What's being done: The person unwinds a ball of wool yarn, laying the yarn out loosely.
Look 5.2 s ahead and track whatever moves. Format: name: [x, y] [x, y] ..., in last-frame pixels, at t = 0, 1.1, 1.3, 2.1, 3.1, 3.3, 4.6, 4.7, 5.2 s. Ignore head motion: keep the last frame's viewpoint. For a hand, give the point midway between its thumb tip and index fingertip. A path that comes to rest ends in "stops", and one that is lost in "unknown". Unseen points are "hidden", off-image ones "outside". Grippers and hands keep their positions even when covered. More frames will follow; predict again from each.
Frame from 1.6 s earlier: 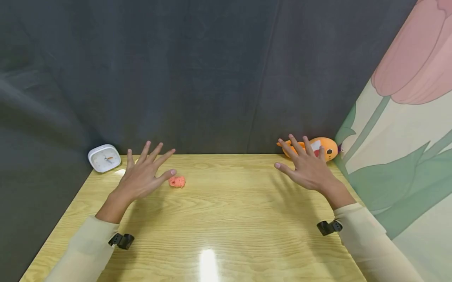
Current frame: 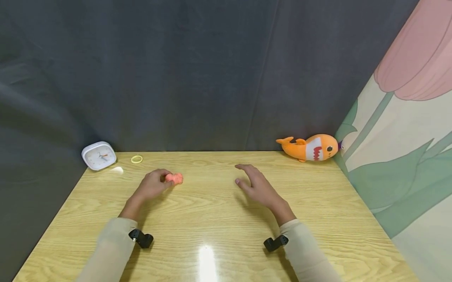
coral pink yarn bundle: [174, 179] [197, 189] [198, 190] [200, 192] [201, 183] [200, 185] [188, 179] [188, 179] [183, 178]
left hand: [178, 179] [198, 192] [200, 193] [202, 194] [201, 184] [200, 185] [189, 180] [188, 180] [183, 179]
right hand: [241, 173] [216, 182] [213, 183] [209, 185] [244, 188] [252, 182] [297, 168] [299, 167] [313, 167]

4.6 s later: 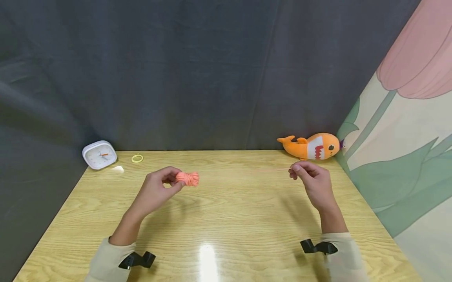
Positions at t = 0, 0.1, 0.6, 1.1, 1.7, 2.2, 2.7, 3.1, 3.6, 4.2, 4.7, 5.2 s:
coral pink yarn bundle: [188, 179] [188, 179] [183, 178] [180, 177] [176, 174] [170, 171] [166, 171] [170, 174] [173, 175] stops
left hand: [189, 180] [188, 180] [184, 179] [181, 179] [177, 176] [171, 173] [168, 172] [172, 175] [174, 177] stops
right hand: [298, 168] [300, 167] [315, 166] [327, 164] [335, 165] [346, 166] [345, 172] [325, 181] [323, 183] [301, 169] [262, 169] [235, 174]

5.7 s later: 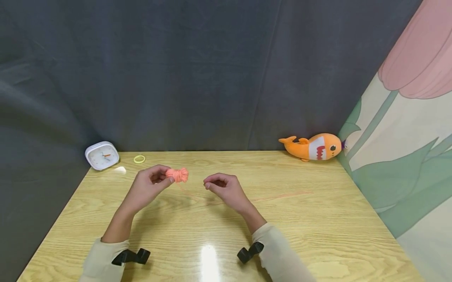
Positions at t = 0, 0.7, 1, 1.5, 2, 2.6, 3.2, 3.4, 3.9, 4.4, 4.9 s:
right hand: [210, 184] [191, 196] [199, 194] [222, 177] [238, 172] [258, 168] [276, 164] [280, 163] [296, 161] [308, 158] [311, 160]

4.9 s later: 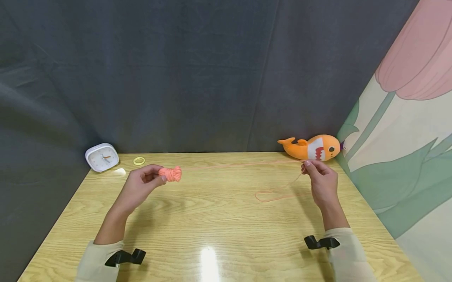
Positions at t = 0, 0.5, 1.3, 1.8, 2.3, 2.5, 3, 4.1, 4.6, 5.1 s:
coral pink yarn bundle: [170, 174] [167, 172] [164, 172] [161, 171] [167, 173] [170, 174] stops
right hand: [309, 161] [314, 162] [331, 163] [327, 169] [315, 180] [313, 181] [302, 173] [230, 178] [209, 185] [196, 194]

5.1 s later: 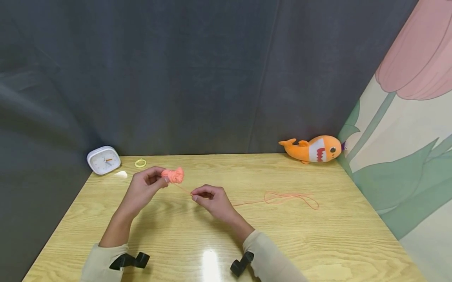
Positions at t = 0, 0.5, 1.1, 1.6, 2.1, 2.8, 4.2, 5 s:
right hand: [197, 196] [211, 191] [236, 176] [252, 173] [264, 171] [281, 167] [303, 165] [316, 161]

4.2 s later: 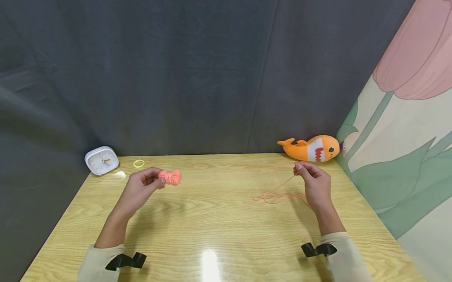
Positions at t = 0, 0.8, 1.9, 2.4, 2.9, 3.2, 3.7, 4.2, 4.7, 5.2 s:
coral pink yarn bundle: [170, 177] [169, 176] [166, 174] [162, 172] [160, 173] [160, 175] [152, 172] [159, 174] [169, 171] [175, 169]
left hand: [171, 177] [169, 176] [166, 175] [162, 173] [160, 175] [160, 176] [153, 174] [161, 175] [170, 172] [175, 170]
right hand: [301, 165] [314, 161] [323, 162] [334, 163] [341, 162] [342, 164] [331, 170] [318, 180] [296, 171] [243, 175]

